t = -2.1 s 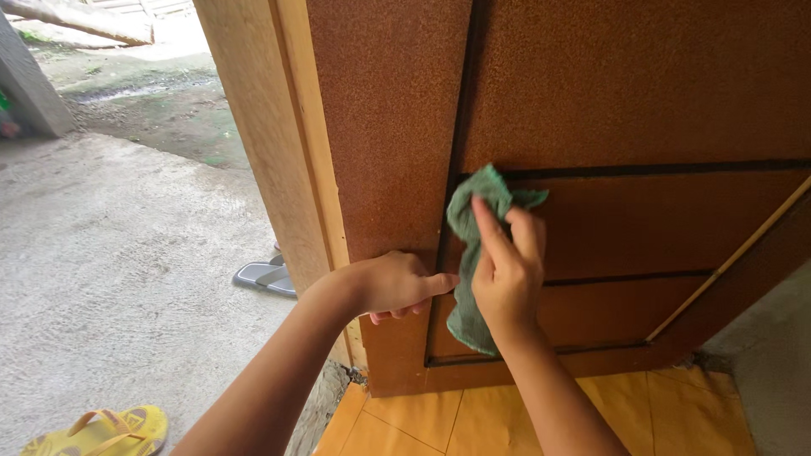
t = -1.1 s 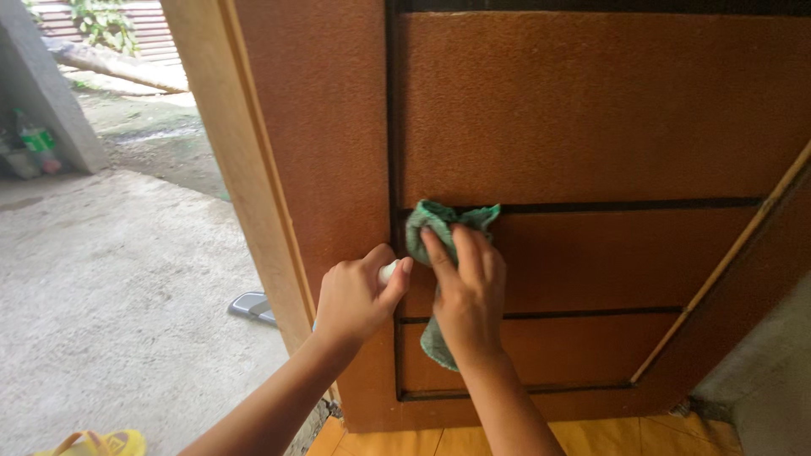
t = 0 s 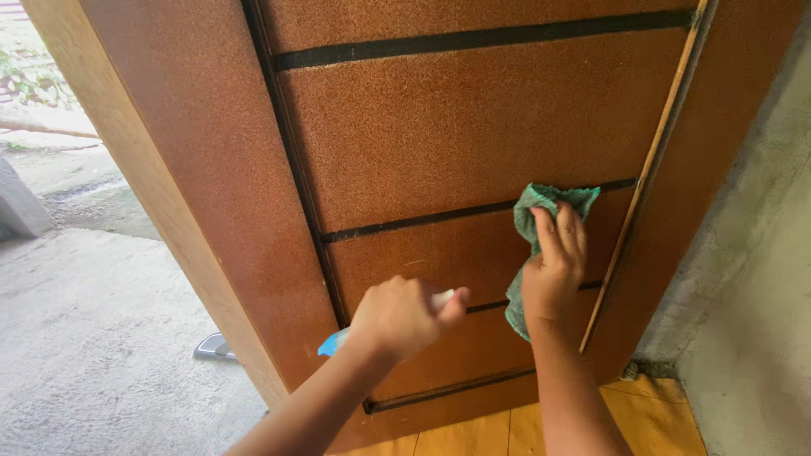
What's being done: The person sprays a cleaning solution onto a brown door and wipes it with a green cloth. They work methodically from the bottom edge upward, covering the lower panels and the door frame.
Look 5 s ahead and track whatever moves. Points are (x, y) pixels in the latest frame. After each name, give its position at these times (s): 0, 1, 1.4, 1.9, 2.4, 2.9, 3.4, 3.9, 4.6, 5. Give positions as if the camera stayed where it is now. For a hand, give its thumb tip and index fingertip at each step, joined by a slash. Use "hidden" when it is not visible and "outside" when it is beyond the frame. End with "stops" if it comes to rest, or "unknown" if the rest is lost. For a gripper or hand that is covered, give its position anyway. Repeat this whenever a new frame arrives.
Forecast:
green cloth: (540, 234) (558, 235) (466, 249) (544, 232) (443, 245) (474, 270) (469, 290) (549, 295) (567, 283) (569, 232)
small white and blue spray bottle: (387, 323) (392, 350) (351, 325) (362, 281) (337, 321) (342, 318) (368, 286) (377, 285) (375, 281) (372, 294)
left hand: (462, 298)/(417, 323) (468, 335)/(436, 354) (438, 315)/(401, 342) (421, 258)/(389, 292) (397, 295)/(365, 335) (406, 277)/(387, 314) (416, 258)/(406, 273) (419, 257)/(419, 258) (416, 254)/(421, 261) (417, 257)/(422, 265)
right hand: (549, 242)/(539, 209) (565, 242)/(560, 206) (421, 275)/(422, 247) (549, 245)/(544, 207) (408, 264)/(398, 240) (466, 288)/(465, 263) (444, 299)/(470, 271) (556, 283)/(588, 260) (581, 267)/(615, 252) (565, 223)/(601, 194)

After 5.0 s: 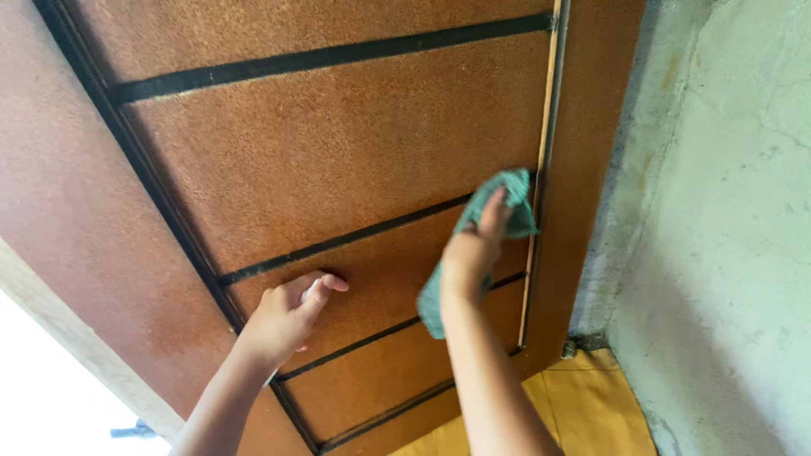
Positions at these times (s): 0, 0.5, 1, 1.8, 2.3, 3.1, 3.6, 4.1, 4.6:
green cloth: (482, 231) (496, 219) (445, 239) (246, 328) (174, 300) (89, 197) (49, 149) (89, 216) outside
small white and blue spray bottle: (286, 332) (275, 335) (223, 373) (81, 418) (32, 419) outside outside (18, 329) (6, 314)
left hand: (330, 283)/(341, 289) (326, 283)/(336, 292) (286, 332)/(280, 334) (109, 362)/(127, 374) (57, 351)/(77, 346) outside outside outside outside
right hand: (476, 222)/(503, 190) (483, 231)/(496, 193) (425, 259)/(429, 218) (218, 380)/(185, 366) (156, 331)/(114, 326) (71, 219)/(22, 201) (9, 154)/outside (48, 254)/outside outside

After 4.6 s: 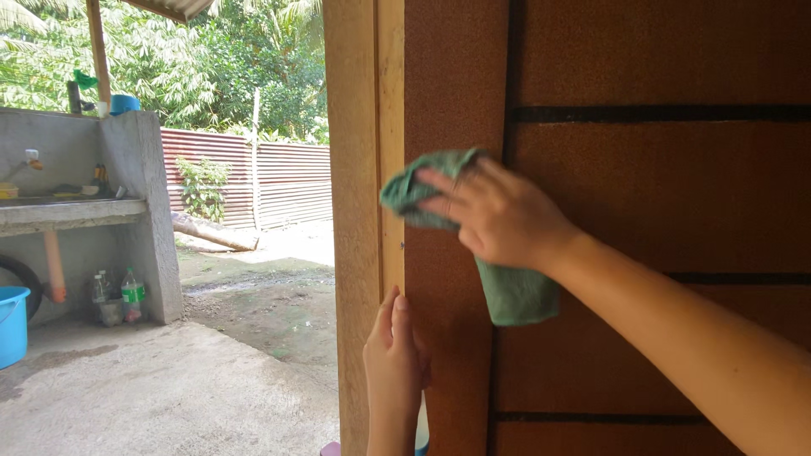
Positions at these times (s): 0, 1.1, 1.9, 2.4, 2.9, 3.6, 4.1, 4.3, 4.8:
green cloth: (471, 218) (557, 203) (807, 189) (810, 180) outside (774, 202) (788, 190) (783, 200) (637, 234)
small white and blue spray bottle: (416, 393) (478, 366) (569, 238) (606, 260) (693, 247) (608, 290) (550, 319) (528, 331) (487, 326)
left hand: (399, 298)/(402, 289) (491, 320)/(442, 287) (593, 181)/(591, 244) (608, 182)/(613, 233) (720, 202)/(714, 252) (639, 249)/(608, 291) (567, 263)/(563, 305) (538, 268)/(546, 315) (516, 256)/(516, 302)
right hand: (455, 213)/(421, 200) (534, 191)/(545, 142) (808, 167)/outside outside outside (785, 183)/(788, 149) (803, 173)/outside (797, 176)/(808, 130) (623, 215)/(653, 185)

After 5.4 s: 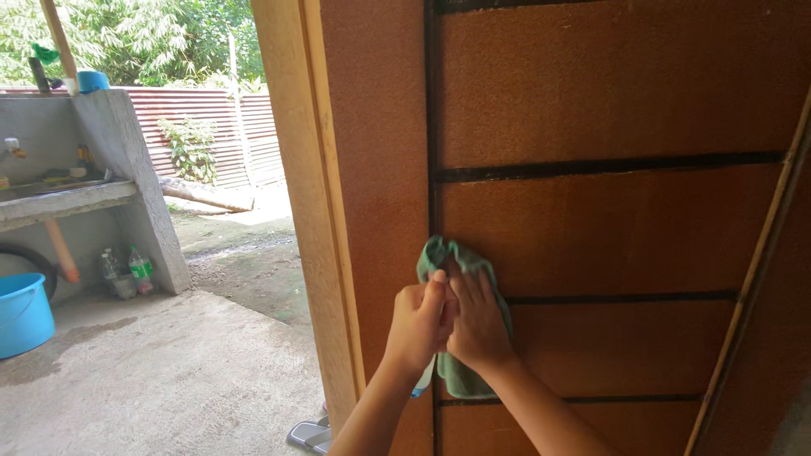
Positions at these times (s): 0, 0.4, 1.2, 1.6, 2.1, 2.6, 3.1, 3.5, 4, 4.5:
green cloth: (466, 298) (483, 235) (588, 222) (709, 228) (778, 227) (747, 227) (698, 212) (739, 253) (656, 247) (693, 267)
small white and blue spray bottle: (427, 352) (468, 330) (544, 302) (604, 307) (693, 314) (583, 324) (508, 242) (496, 262) stops
left hand: (438, 271)/(446, 320) (475, 250)/(482, 297) (553, 212)/(560, 260) (629, 219)/(633, 270) (738, 280)/(705, 324) (672, 295)/(631, 331) (561, 210)/(523, 216) (546, 219)/(518, 243) stops
right hand: (440, 303)/(440, 267) (464, 230)/(448, 195) (554, 213)/(558, 177) (710, 200)/(711, 164) (775, 206)/(771, 170) (726, 197)/(744, 164) (678, 198)/(666, 174) (727, 239)/(746, 204) (639, 238)/(661, 211) (665, 271)/(675, 238)

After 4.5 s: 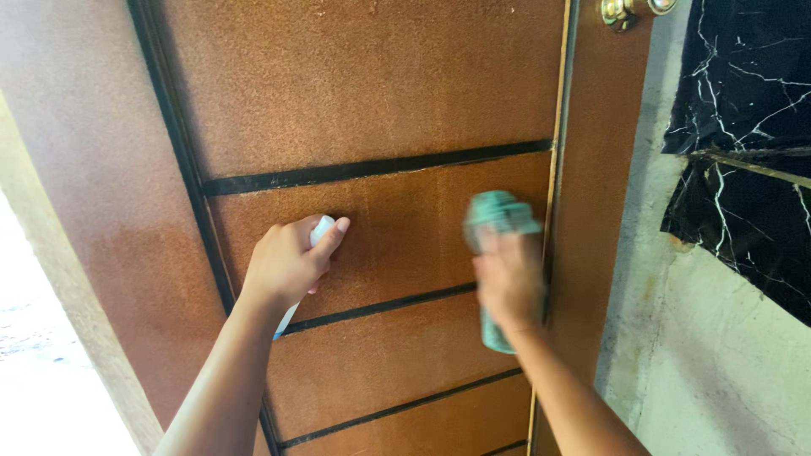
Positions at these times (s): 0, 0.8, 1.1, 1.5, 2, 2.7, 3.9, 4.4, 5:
green cloth: (502, 253) (503, 313) (521, 317) (473, 329) (548, 314) (382, 349) (325, 417) (348, 375) (421, 343)
small white and blue spray bottle: (300, 276) (303, 274) (305, 272) (302, 274) (308, 273) (210, 340) (211, 404) (233, 401) (251, 405)
left hand: (344, 224)/(326, 258) (343, 224)/(327, 256) (347, 222)/(330, 254) (346, 223)/(330, 255) (348, 226)/(335, 253) (240, 279)/(240, 306) (218, 343)/(224, 374) (253, 351)/(242, 372) (270, 357)/(263, 379)
right hand: (481, 260)/(485, 228) (494, 307)/(485, 290) (514, 305)/(518, 281) (466, 317)/(457, 306) (542, 307)/(537, 290) (369, 348)/(352, 331) (294, 421)/(273, 412) (340, 370)/(323, 371) (421, 337)/(406, 332)

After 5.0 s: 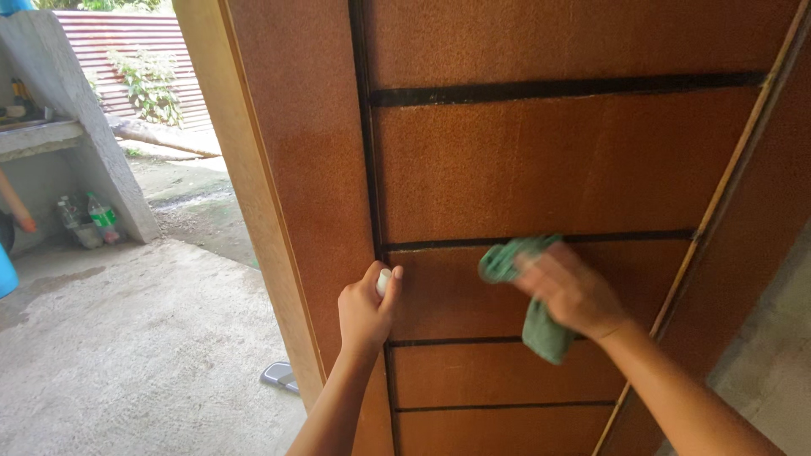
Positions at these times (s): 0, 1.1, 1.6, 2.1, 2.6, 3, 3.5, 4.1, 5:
green cloth: (532, 285) (472, 158) (675, 161) (538, 216) (463, 110) outside (464, 93) outside outside
small white and blue spray bottle: (379, 304) (409, 252) (408, 205) (366, 222) (314, 158) (318, 75) (320, 30) (376, 30) (346, 69)
left hand: (398, 267)/(389, 285) (425, 179)/(421, 207) (433, 166)/(400, 141) (369, 174)/(348, 150) (320, 118)/(306, 82) outside outside (393, 7)/outside outside
right hand: (534, 279)/(519, 272) (473, 147)/(444, 121) (708, 136)/(692, 98) (509, 209)/(499, 189) (423, 98)/(390, 94) outside (419, 61)/(382, 49) outside outside

